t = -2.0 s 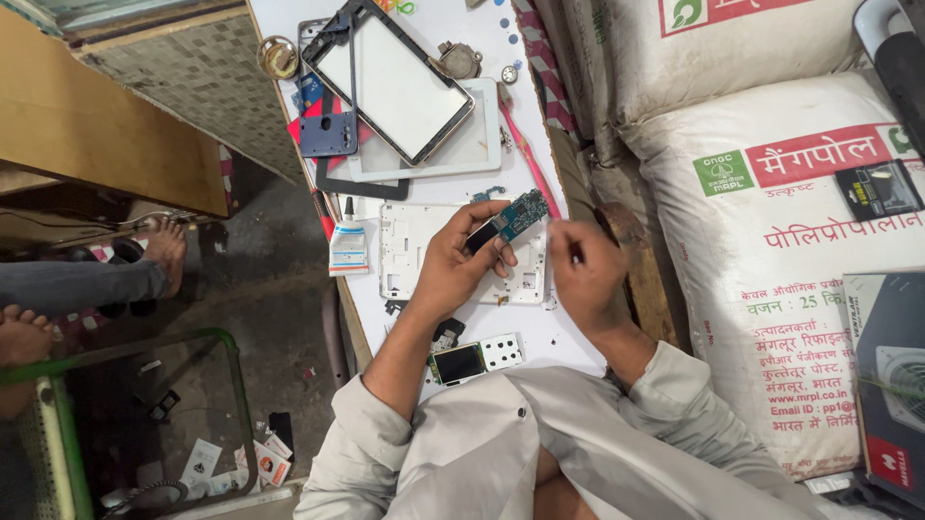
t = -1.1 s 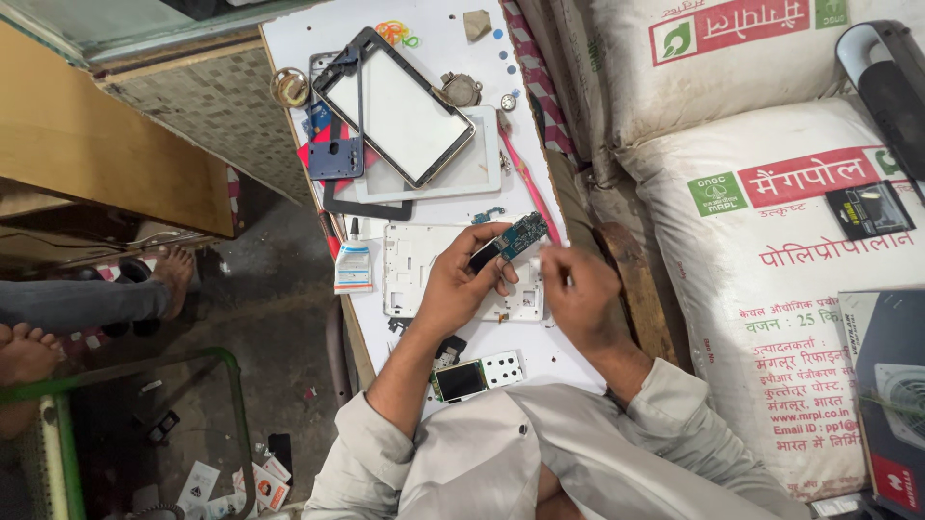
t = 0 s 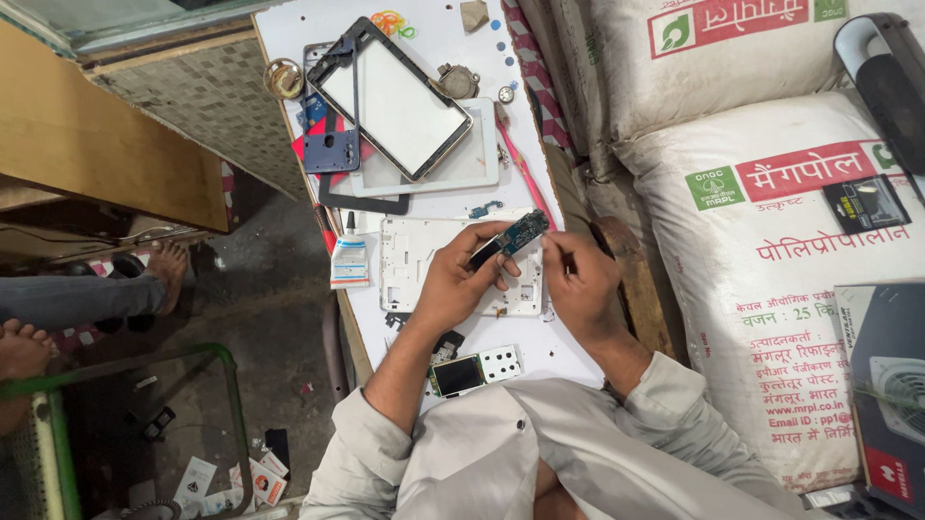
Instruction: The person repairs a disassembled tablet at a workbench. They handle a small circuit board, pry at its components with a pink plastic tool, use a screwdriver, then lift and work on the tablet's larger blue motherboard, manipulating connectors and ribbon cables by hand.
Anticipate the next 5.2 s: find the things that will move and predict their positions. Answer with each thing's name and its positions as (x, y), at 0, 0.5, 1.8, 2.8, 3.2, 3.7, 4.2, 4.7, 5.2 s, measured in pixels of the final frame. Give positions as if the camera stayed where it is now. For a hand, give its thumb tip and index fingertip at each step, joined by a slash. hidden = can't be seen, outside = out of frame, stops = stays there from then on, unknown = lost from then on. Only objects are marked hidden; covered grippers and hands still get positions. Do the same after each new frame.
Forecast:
left hand: (502, 258)/(510, 229) (506, 260)/(513, 229) (505, 254)/(514, 224) (503, 245)/(511, 215) (502, 251)/(506, 221) (496, 256)/(500, 220) stops
right hand: (542, 244)/(544, 237) (534, 246)/(540, 240) (529, 247)/(532, 240) (522, 241)/(527, 232) (544, 239)/(547, 230) (537, 244)/(540, 235) (544, 235)/(547, 228) (525, 253)/(528, 243) (540, 246)/(543, 236)

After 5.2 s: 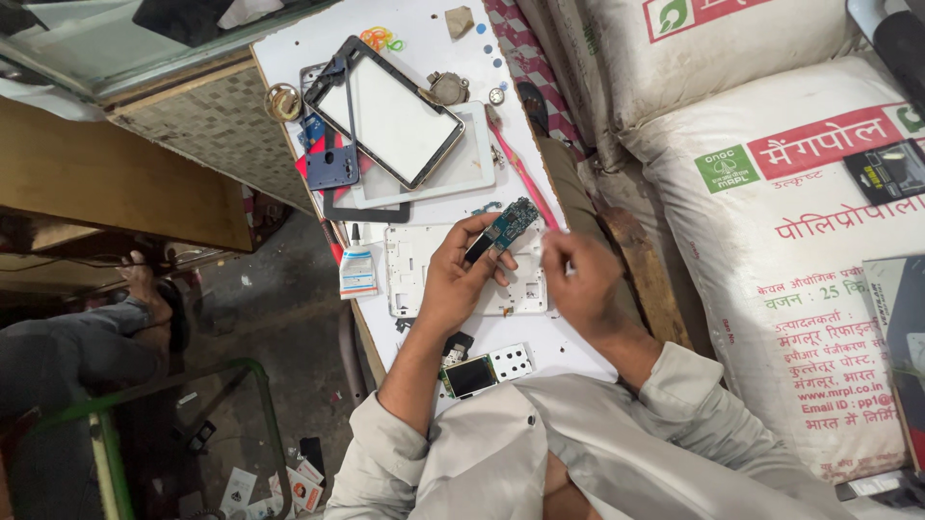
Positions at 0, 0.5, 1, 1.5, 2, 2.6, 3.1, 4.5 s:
small teal circuit board: (503, 230) (502, 228) (499, 222) (498, 219) (498, 225) (455, 229) (453, 228) (473, 230)
pink toothbrush: (520, 170) (520, 170) (520, 170) (520, 170) (520, 170) (515, 159) (517, 151) (520, 233)
left hand: (495, 250)/(498, 218) (495, 251)/(497, 217) (495, 240)/(498, 209) (496, 236)/(497, 205) (484, 260)/(490, 219) (449, 251)/(450, 223) (449, 254)/(446, 221) (468, 248)/(467, 225)
right hand: (543, 242)/(546, 232) (542, 241)/(543, 230) (542, 230)/(546, 222) (551, 215)/(556, 206) (563, 186)/(564, 177) (528, 196)/(524, 180) (534, 178)/(531, 157) (541, 238)/(534, 228)

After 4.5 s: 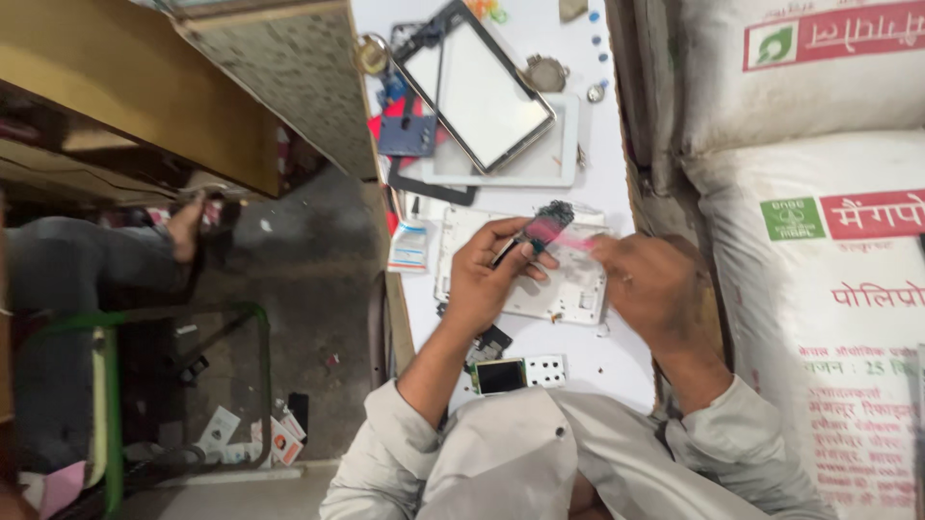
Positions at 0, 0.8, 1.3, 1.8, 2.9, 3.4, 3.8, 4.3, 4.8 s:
small teal circuit board: (538, 231) (532, 235) (508, 241) (549, 254) (534, 259) stops
pink toothbrush: (585, 244) (622, 146) (598, 115) (587, 141) stops
left hand: (526, 248)/(528, 223) (525, 245)/(524, 224) (508, 255)/(495, 240) (542, 270)/(535, 251) (358, 98)/(355, 85) (394, 94)/(374, 97) (383, 80)/(382, 90) unknown
right hand: (607, 255)/(604, 243) (630, 190)/(633, 154) (599, 157)/(612, 108) (575, 279)/(584, 252) (562, 261)/(561, 237) (488, 208)/(461, 133) (470, 215)/(449, 127) (458, 207)/(427, 133) (438, 206)/(430, 114)

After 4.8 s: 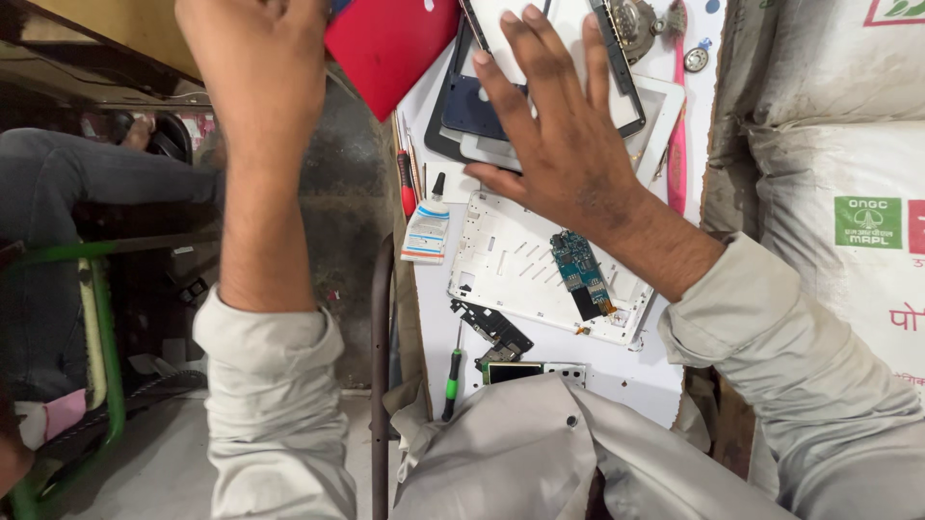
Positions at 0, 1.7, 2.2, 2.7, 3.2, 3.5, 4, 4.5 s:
large blue motherboard: hidden (419, 238) (498, 282) (594, 348) (580, 338) (567, 336) (577, 326) (587, 302)
right hand: (465, 177)/(469, 61) (702, 135)/(717, 136) (566, 337)/(577, 289) (686, 309)/(701, 308) (668, 325)/(696, 296) (657, 340)/(686, 302) (690, 329)/(687, 297) (696, 307)/(691, 280)

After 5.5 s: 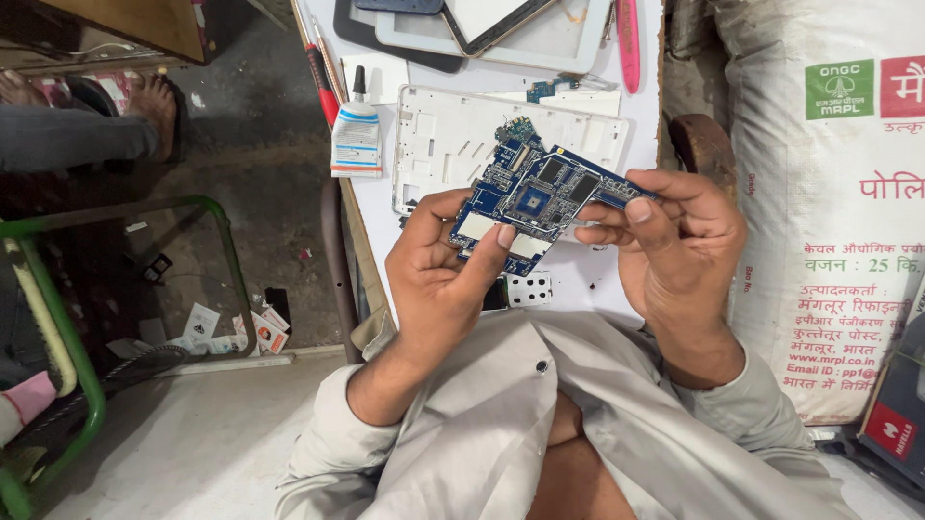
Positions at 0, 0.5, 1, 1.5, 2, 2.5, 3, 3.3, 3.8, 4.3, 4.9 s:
small teal circuit board: (517, 136) (517, 136) (517, 136) (517, 136) (517, 136) (536, 166) (529, 181) stops
large blue motherboard: (530, 202) (514, 186) (478, 130) (451, 95) (468, 98) (462, 101) (479, 93) (478, 92) (483, 95) (529, 129) (521, 196)
left hand: (501, 233)/(484, 197) (483, 213)/(463, 180) (453, 152)/(434, 118) (435, 120)/(413, 91) (442, 106)/(429, 80) (439, 103)/(410, 84) (457, 105)/(418, 74) (465, 106)/(423, 60) (470, 114)/(436, 66) (490, 158)/(473, 152) (519, 223)/(489, 260)
right hand: (644, 204)/(639, 178) (687, 341)/(672, 284) (696, 519)/(660, 491) (569, 519)/(481, 489) (592, 319)/(546, 268) (540, 214)/(560, 146) (568, 197)/(586, 146) (617, 113)/(621, 91) (600, 87)/(611, 83) (603, 94)/(613, 81) (597, 90)/(608, 97)

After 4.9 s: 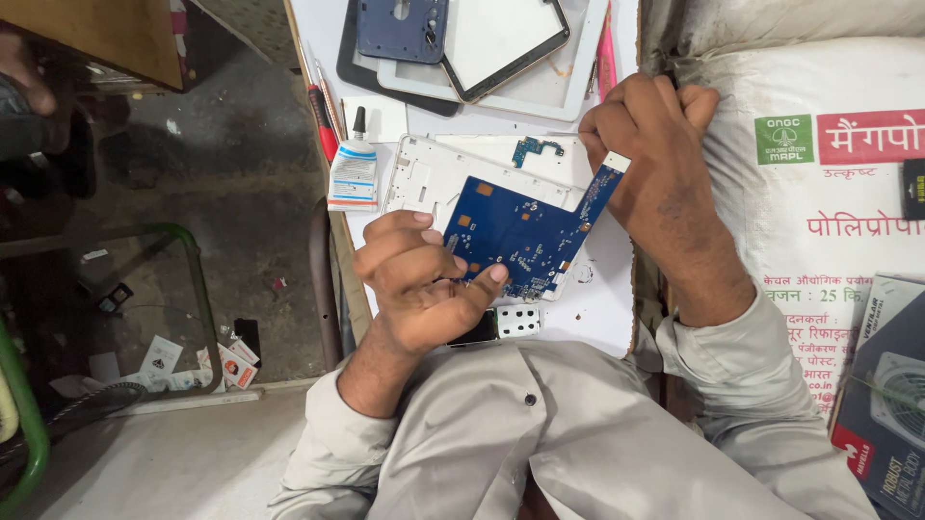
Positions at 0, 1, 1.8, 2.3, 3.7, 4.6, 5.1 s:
large blue motherboard: (513, 235) (508, 209) (528, 185) (506, 154) (519, 113) (514, 139) (515, 143)
left hand: (511, 262)/(484, 297) (501, 235)/(490, 251) (509, 215)/(502, 171) (503, 174)/(483, 130) (506, 122)/(519, 111) (491, 143)/(506, 136) (494, 143)/(508, 138)
right hand: (581, 139)/(591, 146) (605, 217)/(595, 206) (604, 205)/(600, 194) (581, 207)/(575, 186) (567, 177)/(567, 146) outside outside

